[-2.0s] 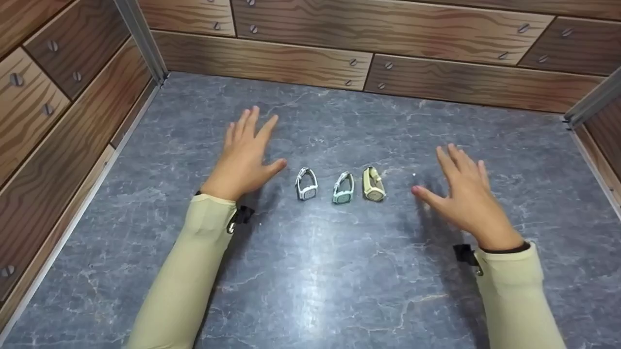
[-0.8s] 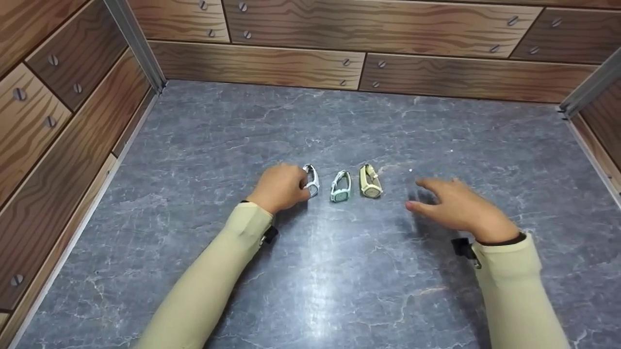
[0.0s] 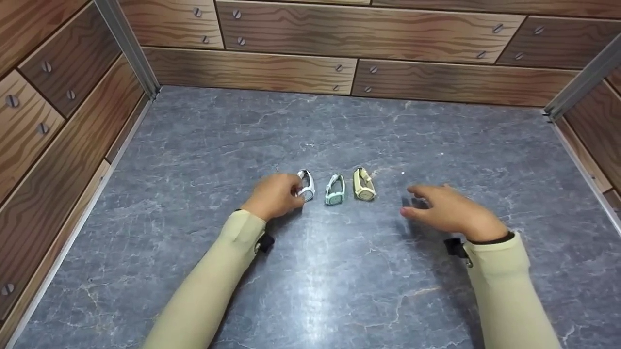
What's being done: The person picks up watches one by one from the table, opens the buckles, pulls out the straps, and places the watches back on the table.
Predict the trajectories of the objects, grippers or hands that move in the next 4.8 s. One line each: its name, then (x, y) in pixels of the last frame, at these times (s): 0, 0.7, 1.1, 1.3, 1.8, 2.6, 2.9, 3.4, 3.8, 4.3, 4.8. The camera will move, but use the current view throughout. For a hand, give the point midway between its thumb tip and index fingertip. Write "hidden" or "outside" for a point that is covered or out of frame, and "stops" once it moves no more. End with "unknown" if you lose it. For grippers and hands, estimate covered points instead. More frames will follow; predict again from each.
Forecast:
white wristwatch: (307, 186) (326, 165) (344, 163) (353, 169) (365, 182) (362, 173) (358, 177) (358, 186) stops
left hand: (310, 204) (324, 185) (340, 185) (345, 188) (357, 200) (364, 182) (356, 188) (359, 192) (359, 190) (367, 191) (366, 193)
right hand: (409, 203) (409, 205) (407, 198) (398, 186) (389, 169) (384, 176) (377, 183) (369, 190) stops

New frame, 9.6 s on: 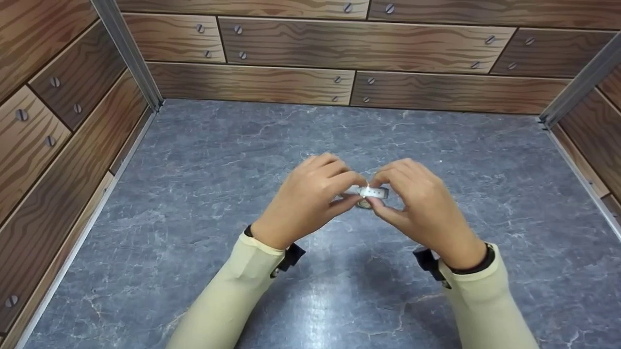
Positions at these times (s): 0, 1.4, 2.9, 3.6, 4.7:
right hand: (378, 196) (378, 197) (374, 199) (376, 198) (392, 193)

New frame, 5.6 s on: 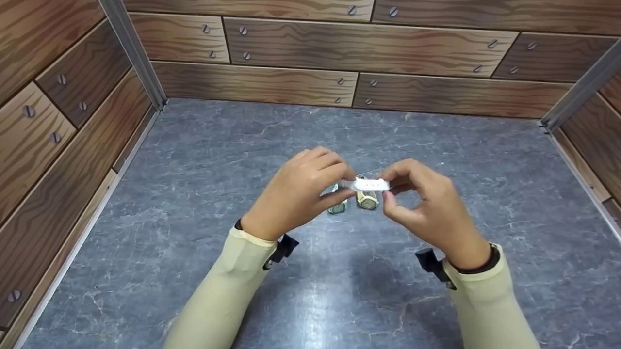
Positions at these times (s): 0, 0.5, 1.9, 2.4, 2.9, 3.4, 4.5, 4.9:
white wristwatch: (366, 185) (363, 186) (362, 195) (364, 195) (369, 196) (367, 196) stops
left hand: (361, 193) (364, 194) (374, 201) stops
right hand: (393, 193) (386, 195) (383, 201) (379, 202) (383, 202) (375, 202) (377, 197) (374, 206)

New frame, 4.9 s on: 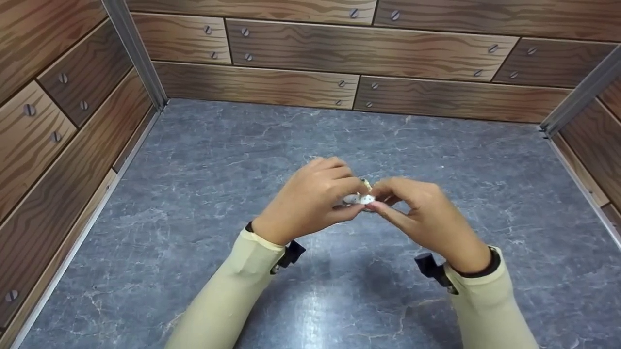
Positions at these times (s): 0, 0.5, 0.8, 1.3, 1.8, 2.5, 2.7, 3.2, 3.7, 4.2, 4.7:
left hand: (374, 203) (371, 204) (373, 204) (373, 204) (374, 202) (367, 200) (364, 199) (361, 200) (362, 199) (365, 199) (372, 198)

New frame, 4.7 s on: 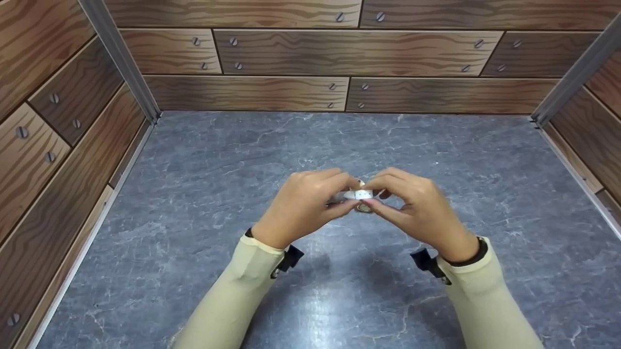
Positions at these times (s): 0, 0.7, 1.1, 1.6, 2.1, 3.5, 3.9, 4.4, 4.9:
right hand: (370, 203) (373, 202) (379, 200) (378, 198) (380, 203) (391, 190) (391, 189) (386, 195) (386, 196)

